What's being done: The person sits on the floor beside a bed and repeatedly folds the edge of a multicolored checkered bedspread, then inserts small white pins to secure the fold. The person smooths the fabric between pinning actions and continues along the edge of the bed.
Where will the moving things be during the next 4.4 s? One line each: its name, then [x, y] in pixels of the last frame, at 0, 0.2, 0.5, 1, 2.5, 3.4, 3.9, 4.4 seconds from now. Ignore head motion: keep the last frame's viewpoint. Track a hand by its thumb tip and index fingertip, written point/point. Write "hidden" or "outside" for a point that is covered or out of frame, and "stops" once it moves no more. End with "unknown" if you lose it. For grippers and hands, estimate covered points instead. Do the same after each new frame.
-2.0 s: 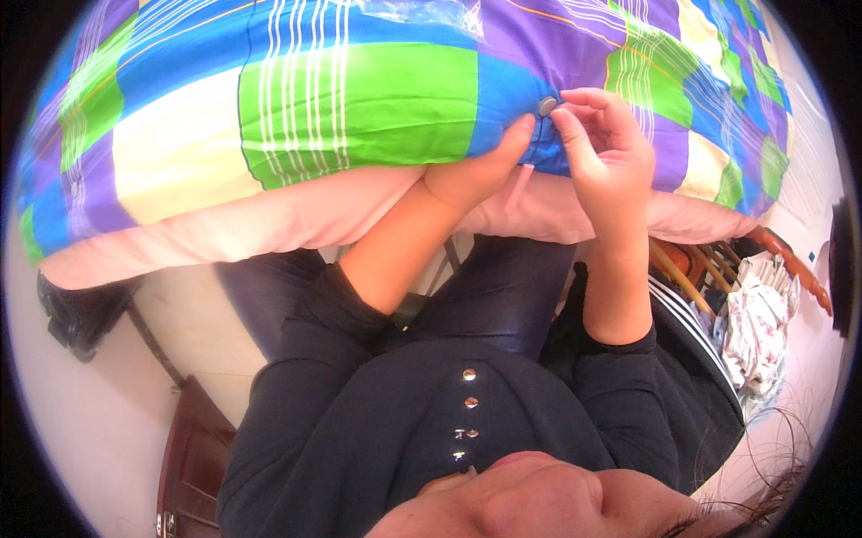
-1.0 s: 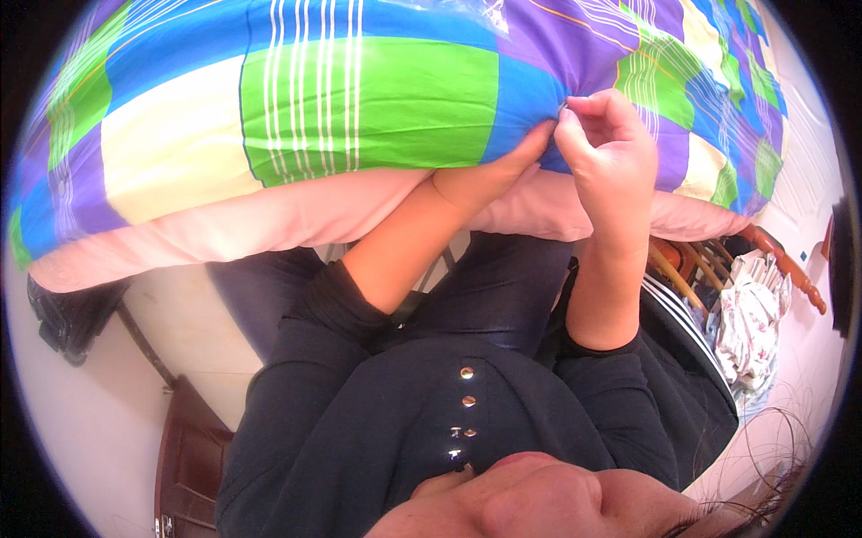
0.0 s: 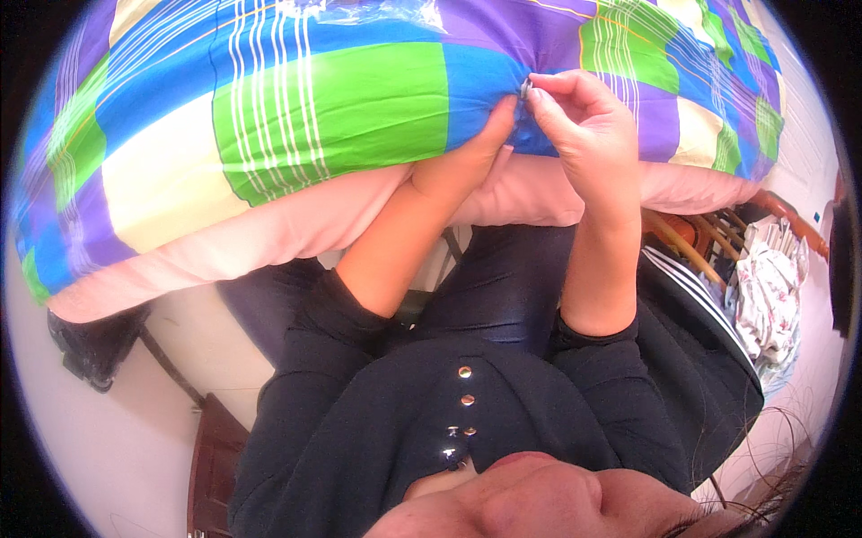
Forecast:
multicolored checkered bedspread: [377, 87] [379, 84] [381, 82] [382, 83] outside outside stops
round grey fastener button: [525, 87] [527, 89] [527, 86] hidden hidden [545, 79] [527, 67] [515, 69]
small pink stick tool: [500, 164] [499, 165] [501, 168] [498, 175] [502, 125] [528, 114] [523, 108] [531, 118]
left hand: [511, 102]/[510, 88] [509, 97]/[510, 84] [513, 101]/[515, 85] [501, 103]/[497, 84] [497, 50]/[497, 49] [506, 98]/[517, 87] [512, 71]/[514, 64] [500, 76]/[503, 68]
right hand: [534, 92]/[532, 83] [532, 90]/[530, 82] [529, 90]/[529, 84] [509, 86]/[521, 75] [501, 141]/[483, 142] [530, 124]/[508, 130] [523, 120]/[506, 118] [534, 129]/[533, 142]

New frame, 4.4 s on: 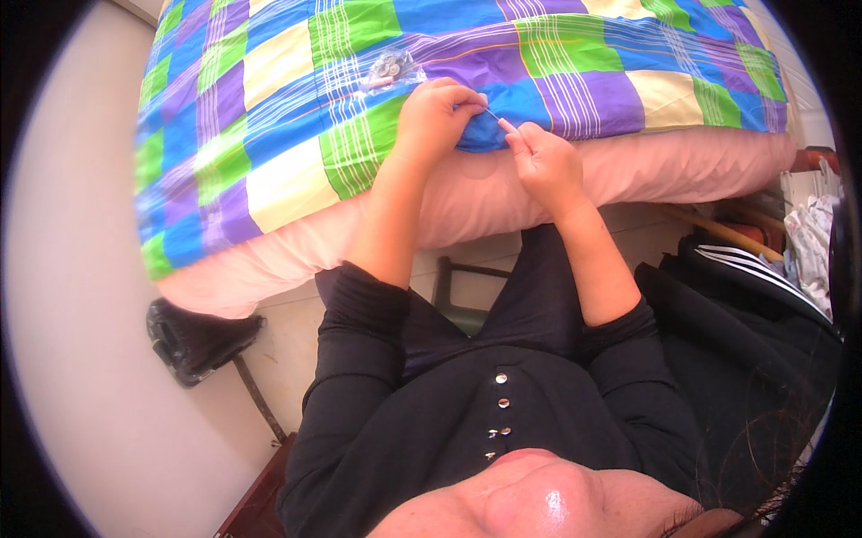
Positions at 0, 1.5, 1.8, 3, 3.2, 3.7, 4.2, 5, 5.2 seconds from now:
multicolored checkered bedspread: [424, 54] [409, 18] [420, 8] outside outside outside outside outside outside
small pink stick tool: [508, 128] [598, 171] hidden hidden hidden [672, 133] hidden hidden hidden
left hand: [480, 108]/[480, 103] [291, 246]/[307, 239] [276, 183]/[295, 175] [379, 161]/[397, 169] [515, 115]/[517, 125] [629, 30]/[615, 20] [653, 51]/[647, 44] [677, 93]/[661, 84] [679, 83]/[669, 76]
right hand: [509, 133]/[519, 146] [586, 158]/[572, 157] [602, 88]/[607, 101] [670, 114]/[664, 109] [655, 108]/[649, 96] [665, 111]/[656, 104] [679, 124]/[675, 112] [668, 94]/[664, 83] [672, 95]/[666, 84]

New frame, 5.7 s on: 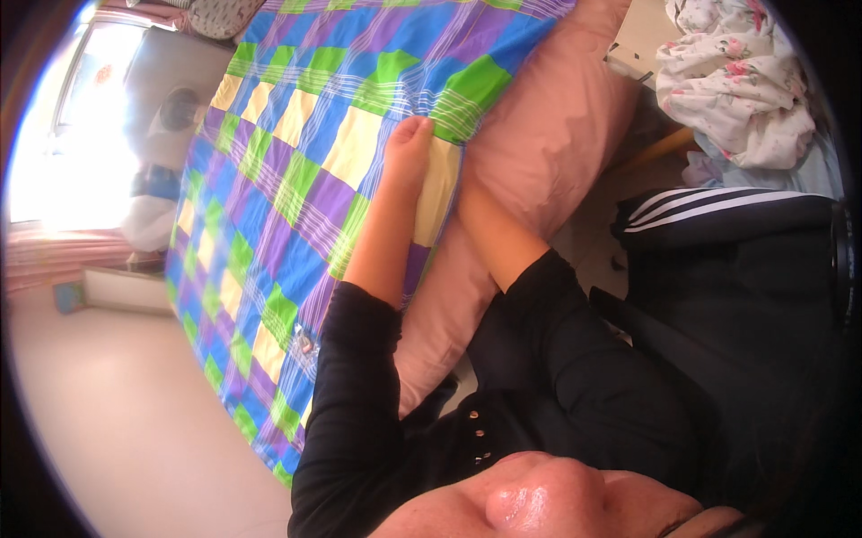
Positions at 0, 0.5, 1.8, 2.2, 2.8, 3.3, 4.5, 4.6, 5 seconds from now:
multicolored checkered bedspread: [317, 175] [321, 179] [332, 205] [332, 205] [332, 205] [332, 205] [332, 205] [332, 205] [348, 234]
left hand: [428, 121]/[436, 122] [409, 133]/[375, 127] [484, 319]/[477, 300] [397, 423]/[397, 416] [379, 439]/[381, 431] [528, 395]/[526, 395] [443, 379]/[449, 371] [438, 388]/[443, 380] [380, 346]/[394, 333]
right hand: [443, 126]/[427, 123] [489, 157]/[483, 157] [526, 184]/[520, 165] [505, 308]/[496, 311] [485, 332]/[482, 327] [504, 328]/[502, 326] [562, 169]/[554, 169] [567, 128]/[560, 123] [553, 27]/[552, 16]

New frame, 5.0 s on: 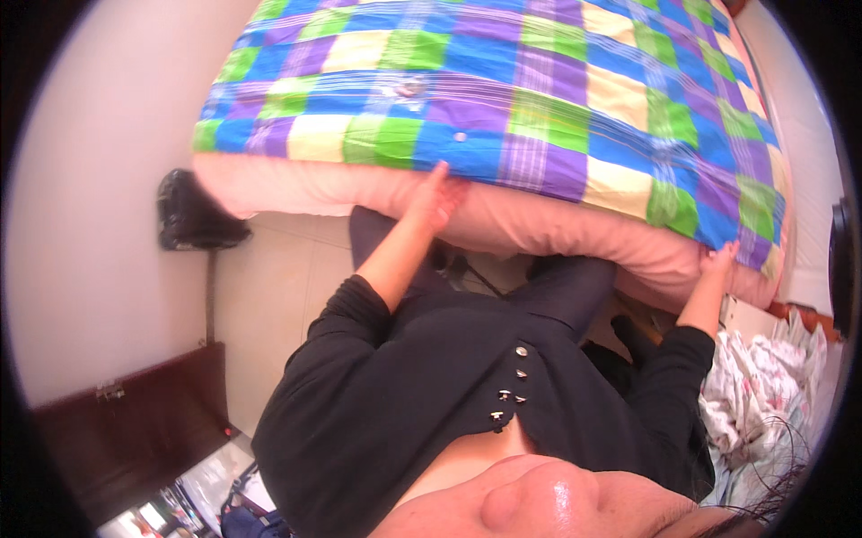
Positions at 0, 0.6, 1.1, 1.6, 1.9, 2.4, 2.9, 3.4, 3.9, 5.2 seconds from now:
multicolored checkered bedspread: [505, 87] [543, 118] [536, 113] [552, 85] [559, 86] [558, 80] [560, 79] [558, 65] [568, 78] [599, 62]
left hand: [442, 164]/[452, 170] [424, 144]/[423, 140] [468, 196]/[468, 200] [634, 218]/[646, 195] [637, 186]/[634, 172] [632, 178]/[626, 171] [637, 175]/[635, 167] [628, 156]/[622, 143] [637, 168]/[633, 159] [640, 191]/[634, 186]
right hand: [726, 242]/[733, 240] [738, 254]/[744, 243] [680, 256]/[683, 248] [639, 219]/[637, 209] [625, 203]/[619, 196] [638, 197]/[625, 191] [628, 202]/[629, 198] [629, 204]/[632, 195] [629, 209]/[635, 201] [634, 168]/[633, 161]

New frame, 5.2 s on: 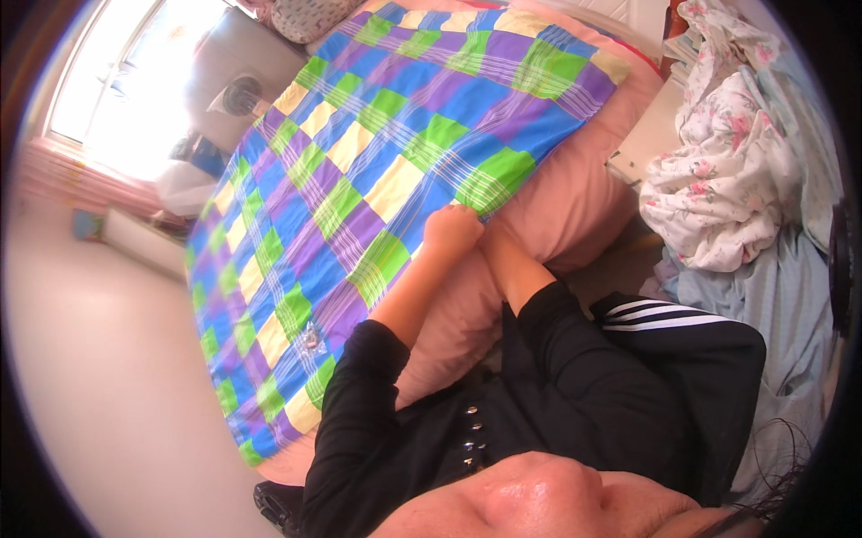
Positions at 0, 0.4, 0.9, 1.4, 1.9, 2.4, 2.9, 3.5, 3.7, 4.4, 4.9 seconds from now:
multicolored checkered bedspread: [364, 188] [361, 180] [361, 183] [366, 186] [368, 194] [368, 210] [360, 223] [347, 257] [340, 252] [381, 229] [375, 256]
left hand: [470, 223]/[464, 226] [469, 217]/[463, 221] [466, 216]/[459, 221] [464, 216]/[458, 220] [484, 229]/[479, 230] [484, 228]/[487, 208] [456, 232]/[440, 212] [319, 394]/[326, 386] [321, 387]/[326, 386] [316, 398]/[319, 391] [480, 273]/[488, 269]
right hand: [465, 204]/[460, 201] [467, 197]/[462, 195] [476, 196]/[471, 193] [483, 189]/[478, 188] [500, 204]/[494, 202] [491, 212]/[497, 209] [498, 213]/[513, 214] [506, 198]/[531, 195] [508, 193]/[524, 189] [506, 238]/[513, 234] [497, 237]/[502, 231]

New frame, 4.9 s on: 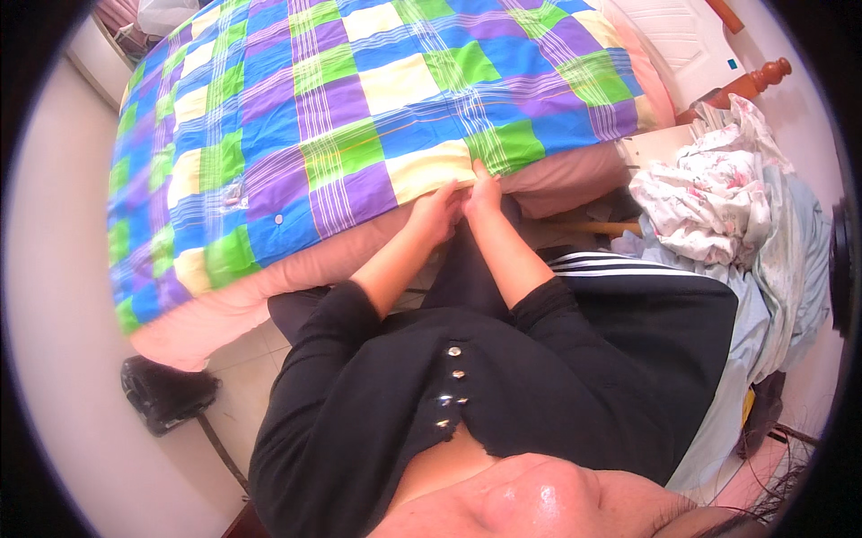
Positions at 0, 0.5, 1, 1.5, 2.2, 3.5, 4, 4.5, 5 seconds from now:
multicolored checkered bedspread: [343, 128] [352, 127] [352, 125] [356, 128] [317, 142] [286, 136] stops
small pink stick tool: hidden hidden hidden hidden hidden [515, 230] [435, 228] [372, 208] [391, 181]
clear plastic bag of fasteners: [233, 192] [233, 192] [233, 192] [233, 192] [233, 192] [280, 173] [271, 184] [256, 189] [268, 175]
round grey fastener button: hidden hidden hidden hidden hidden hidden hidden [321, 215] [363, 192]
left hand: [450, 182]/[454, 184] [456, 164]/[465, 162] [484, 166]/[485, 160] [481, 160]/[486, 157] [413, 206]/[420, 200] [279, 177]/[275, 173] [268, 195]/[266, 192] [312, 214]/[313, 213] [269, 184]/[270, 183]
right hand: [476, 160]/[480, 158] [498, 178]/[494, 171] [507, 144]/[493, 133] [537, 165]/[535, 180] [520, 154]/[511, 156] [500, 225]/[501, 228] [413, 224]/[414, 226] [353, 211]/[351, 208] [369, 188]/[372, 195]

